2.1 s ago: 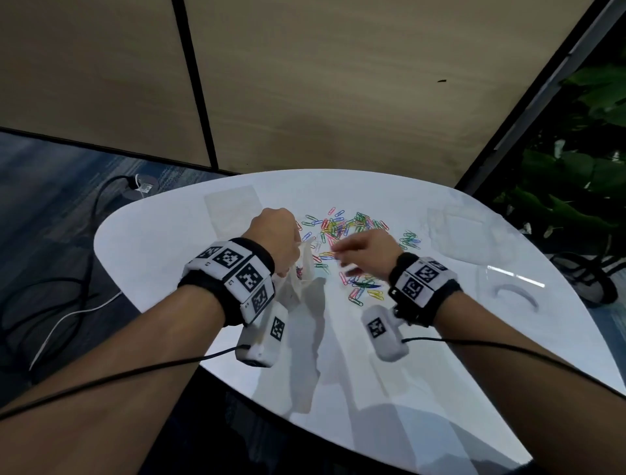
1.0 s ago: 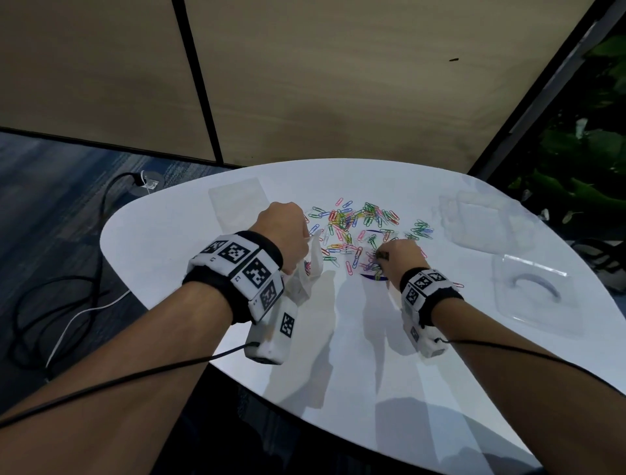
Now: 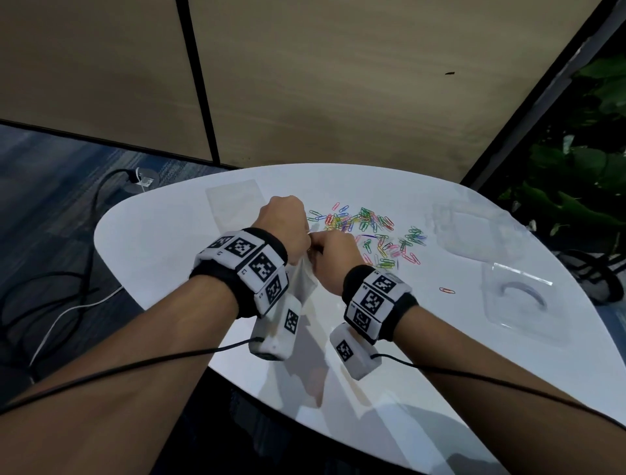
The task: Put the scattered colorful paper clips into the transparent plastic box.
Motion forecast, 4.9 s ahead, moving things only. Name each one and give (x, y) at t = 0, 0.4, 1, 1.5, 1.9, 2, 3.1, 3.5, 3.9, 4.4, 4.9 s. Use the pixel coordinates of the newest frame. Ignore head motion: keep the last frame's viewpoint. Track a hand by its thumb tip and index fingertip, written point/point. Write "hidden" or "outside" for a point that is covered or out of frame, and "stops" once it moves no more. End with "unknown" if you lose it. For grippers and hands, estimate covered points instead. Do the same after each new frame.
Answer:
small translucent plastic bag: (302, 278) (307, 271) (301, 266) (302, 268) (303, 268) (305, 268) (259, 268) (257, 266) (261, 265) (273, 262) (260, 267)
left hand: (302, 232)/(304, 230) (299, 234)/(303, 233) (285, 238)/(290, 237) (284, 236)/(293, 234) (288, 237)/(297, 235) (289, 236)/(298, 235) (234, 234)/(246, 235) (234, 232)/(247, 231) (239, 233)/(252, 231) (254, 231)/(261, 231) (247, 226)/(255, 226)
right hand: (316, 247)/(303, 254) (344, 244)/(314, 243) (382, 281)/(397, 264) (365, 279)/(358, 277) (365, 250)/(365, 246) (354, 230)/(354, 226) (324, 274)/(334, 260) (317, 252)/(302, 240) (337, 249)/(334, 250) (295, 226)/(289, 225) (265, 241)/(253, 236)

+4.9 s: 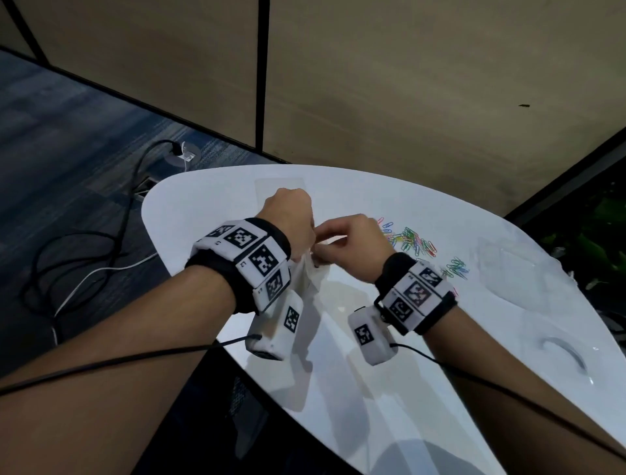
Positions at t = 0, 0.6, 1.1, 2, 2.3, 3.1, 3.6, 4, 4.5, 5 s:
small translucent plastic bag: (309, 274) (306, 262) (315, 266) (360, 281) (365, 272) (368, 269) (377, 266) (367, 282) (360, 265) (349, 263)
left hand: (305, 230)/(310, 230) (291, 225)/(298, 222) (304, 230)/(310, 228) (364, 239)/(367, 237) (362, 236)/(365, 233) (370, 235)/(364, 232) (367, 244)/(370, 236) (371, 244)/(374, 238) (349, 236)/(352, 231) (330, 240)/(336, 234)
right hand: (319, 248)/(307, 241) (336, 251)/(337, 229) (388, 252)/(381, 258) (376, 256)/(361, 249) (399, 245)/(376, 235) (437, 282)/(423, 282) (410, 250)/(401, 245) (370, 264)/(359, 255) (423, 277)/(427, 261) (399, 281)/(404, 261)

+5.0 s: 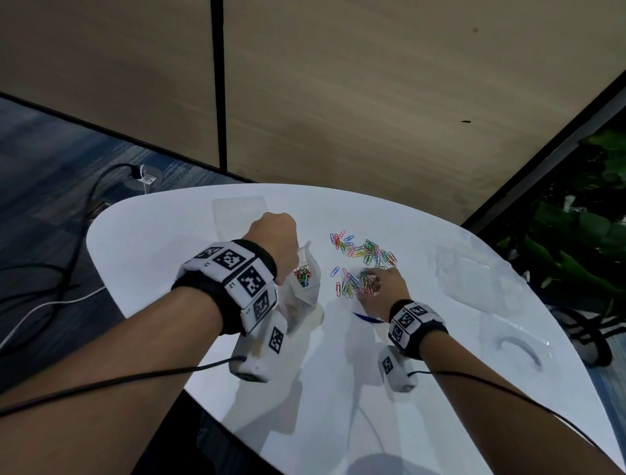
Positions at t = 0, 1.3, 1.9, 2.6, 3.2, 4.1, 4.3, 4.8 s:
small translucent plastic bag: (303, 279) (314, 293) (311, 285) (315, 285) (314, 292) (307, 276) (295, 279) (295, 279)
left hand: (282, 258)/(289, 252) (314, 256)/(316, 252) (299, 256)/(307, 253) (307, 252)/(310, 249) (310, 255)/(314, 251) (294, 249)/(299, 249) (279, 248)/(285, 248) (280, 249)/(287, 247)
right hand: (360, 293)/(365, 273) (327, 276)/(308, 265) (382, 265)/(396, 258) (378, 265)/(379, 262) (320, 270)/(311, 263) (342, 242)/(333, 239) (364, 246)/(375, 240) (335, 263)/(334, 260)

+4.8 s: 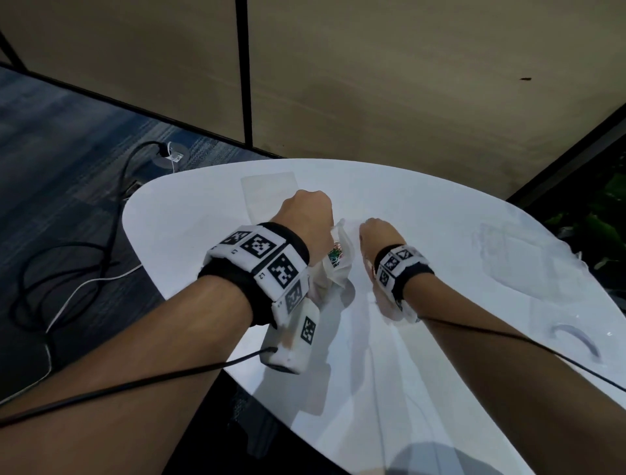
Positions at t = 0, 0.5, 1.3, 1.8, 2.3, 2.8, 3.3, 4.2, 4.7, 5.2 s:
small translucent plastic bag: (333, 262) (339, 262) (333, 261) (332, 262) (347, 262) (341, 270) (332, 261) (339, 266) (342, 274) (336, 276)
colorful paper clips: (401, 269) (401, 269) (401, 269) (401, 269) (401, 269) (401, 269) (401, 269) (400, 288) (389, 283) (389, 283)
left hand: (317, 231)/(323, 228) (327, 230)/(329, 227) (320, 230)/(323, 224) (315, 238)/(318, 223) (340, 233)/(336, 223) (340, 233)/(340, 224) (318, 229)/(323, 226) (333, 233)/(329, 224) (344, 235)/(342, 229) (334, 235)/(338, 225)
right hand: (370, 244)/(368, 240) (387, 236)/(385, 230) (386, 230)/(364, 227) (380, 272)/(375, 277) (393, 227)/(391, 223) (351, 255)/(337, 258) (377, 246)/(370, 231) (400, 273)/(394, 271) (355, 247)/(344, 245) (353, 253)/(338, 263)

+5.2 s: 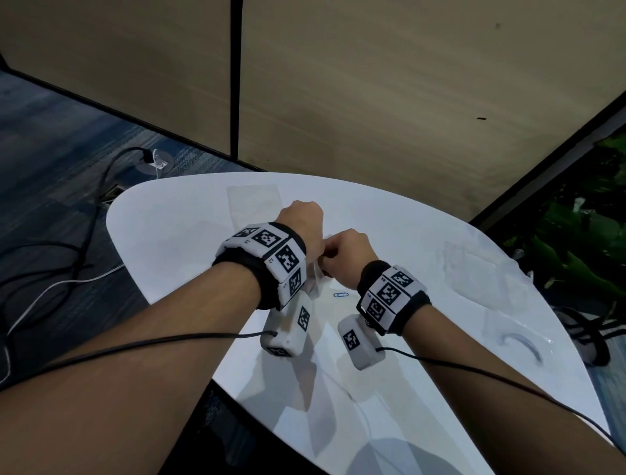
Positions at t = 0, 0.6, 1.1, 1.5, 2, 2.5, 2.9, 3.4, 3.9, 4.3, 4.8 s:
small translucent plastic bag: (313, 279) (314, 266) (310, 266) (312, 268) (322, 271) (331, 281) (329, 272) (329, 276) (334, 279) (340, 287) (341, 277)
colorful paper clips: (361, 288) (361, 288) (372, 290) (377, 297) (383, 305) (383, 307) (383, 307) (387, 316) (390, 324) (359, 272) (388, 334)
left hand: (313, 241)/(316, 233) (300, 240)/(304, 232) (306, 235)/(301, 234) (309, 237)/(304, 237) (319, 244)/(317, 247) (333, 249)/(335, 246) (327, 245)/(324, 239) (327, 247)/(324, 242) (331, 254)/(330, 247) (344, 255)/(344, 252) (341, 249)/(336, 243)
right hand: (329, 259)/(315, 267) (360, 234)/(343, 230) (322, 321)/(322, 285) (377, 302)/(370, 281) (385, 290)/(388, 290) (352, 261)/(339, 256) (398, 294)/(396, 275) (390, 354)/(375, 323) (397, 309)/(388, 309) (360, 269)/(357, 264) (400, 285)/(382, 281)

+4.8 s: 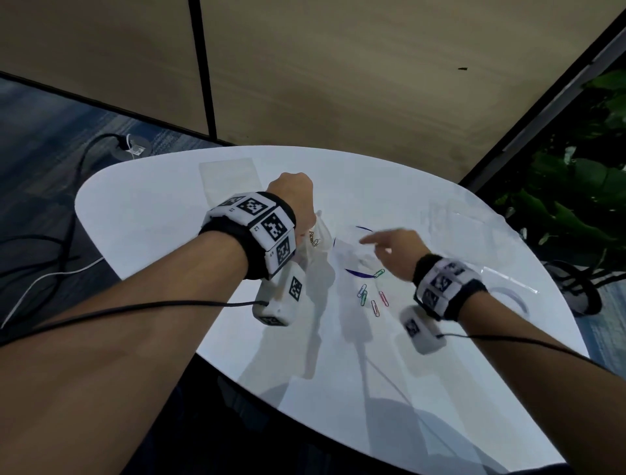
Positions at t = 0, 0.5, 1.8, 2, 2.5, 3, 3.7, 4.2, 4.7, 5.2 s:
small translucent plastic bag: (314, 243) (311, 241) (302, 242) (306, 242) (316, 254) (314, 249) (316, 253) (322, 265) (330, 288) (324, 293)
colorful paper clips: (373, 297) (373, 297) (370, 293) (369, 295) (325, 237) (312, 248) (313, 252) (320, 261) (333, 283) (321, 296)
left hand: (311, 214)/(307, 209) (305, 215)/(301, 215) (297, 214)/(291, 222) (299, 214)/(295, 215) (315, 227)/(315, 223) (311, 220)/(308, 216) (315, 227)/(308, 223) (315, 232)/(319, 237) (330, 241)/(339, 257) (360, 254)/(353, 254)
right hand: (379, 247)/(361, 245) (390, 308)/(382, 303) (378, 305)/(367, 302) (374, 312)/(367, 309) (326, 248)/(327, 243) (381, 305)/(375, 311) (385, 320)/(390, 326) (366, 298)/(365, 297) (352, 278)/(346, 261) (350, 264)/(345, 277)

